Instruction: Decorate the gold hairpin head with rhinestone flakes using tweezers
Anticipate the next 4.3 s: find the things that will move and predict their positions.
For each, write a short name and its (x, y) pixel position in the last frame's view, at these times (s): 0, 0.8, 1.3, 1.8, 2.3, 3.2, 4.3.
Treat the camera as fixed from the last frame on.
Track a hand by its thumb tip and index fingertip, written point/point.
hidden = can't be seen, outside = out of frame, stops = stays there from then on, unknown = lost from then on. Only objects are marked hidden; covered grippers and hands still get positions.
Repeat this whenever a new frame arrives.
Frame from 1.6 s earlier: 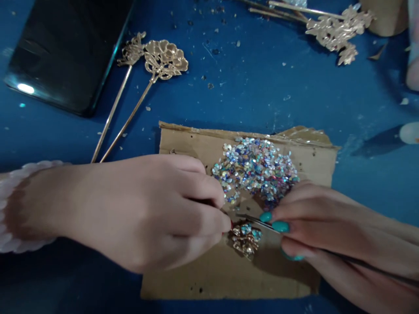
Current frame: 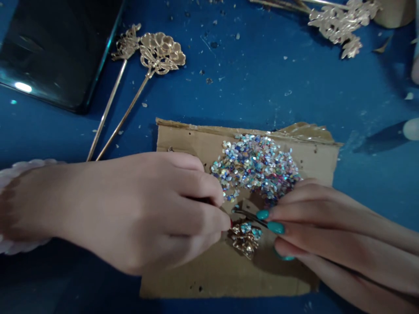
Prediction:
left hand: (197, 224)/(207, 242) (199, 226)/(208, 245) (205, 230)/(210, 242) (207, 231)/(209, 240) (214, 231)/(212, 239) (202, 226)/(205, 244) (213, 228)/(208, 240)
right hand: (283, 260)/(277, 235) (292, 266)/(283, 244) (285, 238)/(276, 237) (289, 235)/(282, 242) (283, 237)/(277, 240) (282, 257)/(278, 241) (280, 259)/(275, 236)

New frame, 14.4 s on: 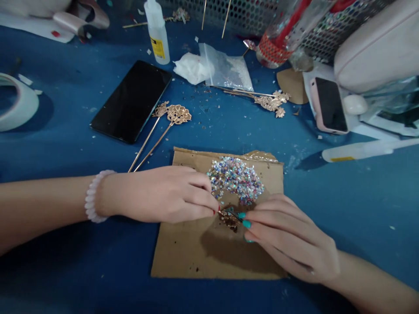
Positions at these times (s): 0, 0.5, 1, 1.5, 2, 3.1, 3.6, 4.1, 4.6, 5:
metal tweezers: (252, 225) (252, 228) (252, 228) (252, 229) (255, 226) (252, 254) (248, 245) (247, 237) (247, 224) (251, 219)
left hand: (204, 209)/(214, 215) (204, 209)/(215, 222) (205, 209)/(213, 218) (204, 210)/(213, 220) (204, 210)/(213, 216) (208, 227)/(207, 225) (210, 220)/(207, 217) (207, 210)/(208, 213) (207, 205)/(200, 210) (207, 204)/(200, 206)
right hand: (253, 232)/(249, 232) (250, 229)/(247, 230) (251, 233)/(246, 233) (253, 232)/(248, 232) (254, 233)/(249, 229) (231, 280)/(235, 242) (239, 264)/(235, 241) (241, 249)/(234, 235) (248, 223)/(241, 223) (250, 218)/(249, 220)

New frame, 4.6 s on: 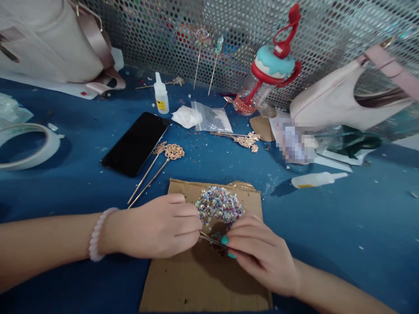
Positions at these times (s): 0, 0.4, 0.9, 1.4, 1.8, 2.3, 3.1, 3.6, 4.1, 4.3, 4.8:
metal tweezers: (230, 249) (233, 243) (235, 245) (234, 250) (239, 247) (250, 232) (242, 231) stops
left hand: (196, 231)/(190, 237) (196, 231)/(190, 233) (197, 231)/(194, 231) (196, 236)/(197, 236) (201, 243)/(201, 233) (198, 236)/(199, 238) (197, 239)/(196, 242) (198, 238)/(195, 243) stops
right hand: (231, 248)/(225, 248) (233, 243)/(231, 245) (239, 249)/(234, 248) (232, 253)/(226, 249) (238, 245)/(238, 248) (246, 228)/(244, 229) (243, 227)/(241, 233) (243, 226)/(240, 232) (244, 227)/(241, 234) (243, 228)/(238, 236) (245, 227)/(240, 233)

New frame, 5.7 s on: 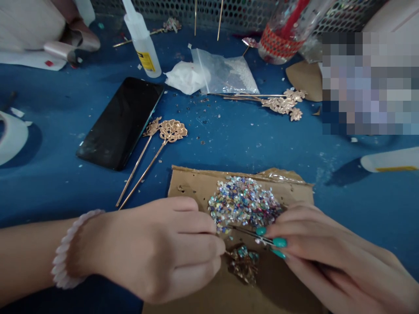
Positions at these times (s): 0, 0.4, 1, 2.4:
metal tweezers: (280, 245) (280, 246) (285, 250) (293, 255)
gold hairpin with blue rhinestones: (243, 263) (243, 262) (242, 261) (242, 242)
left hand: (215, 268)/(212, 260) (215, 266)/(213, 260) (216, 261)/(215, 254) (207, 246)/(210, 242)

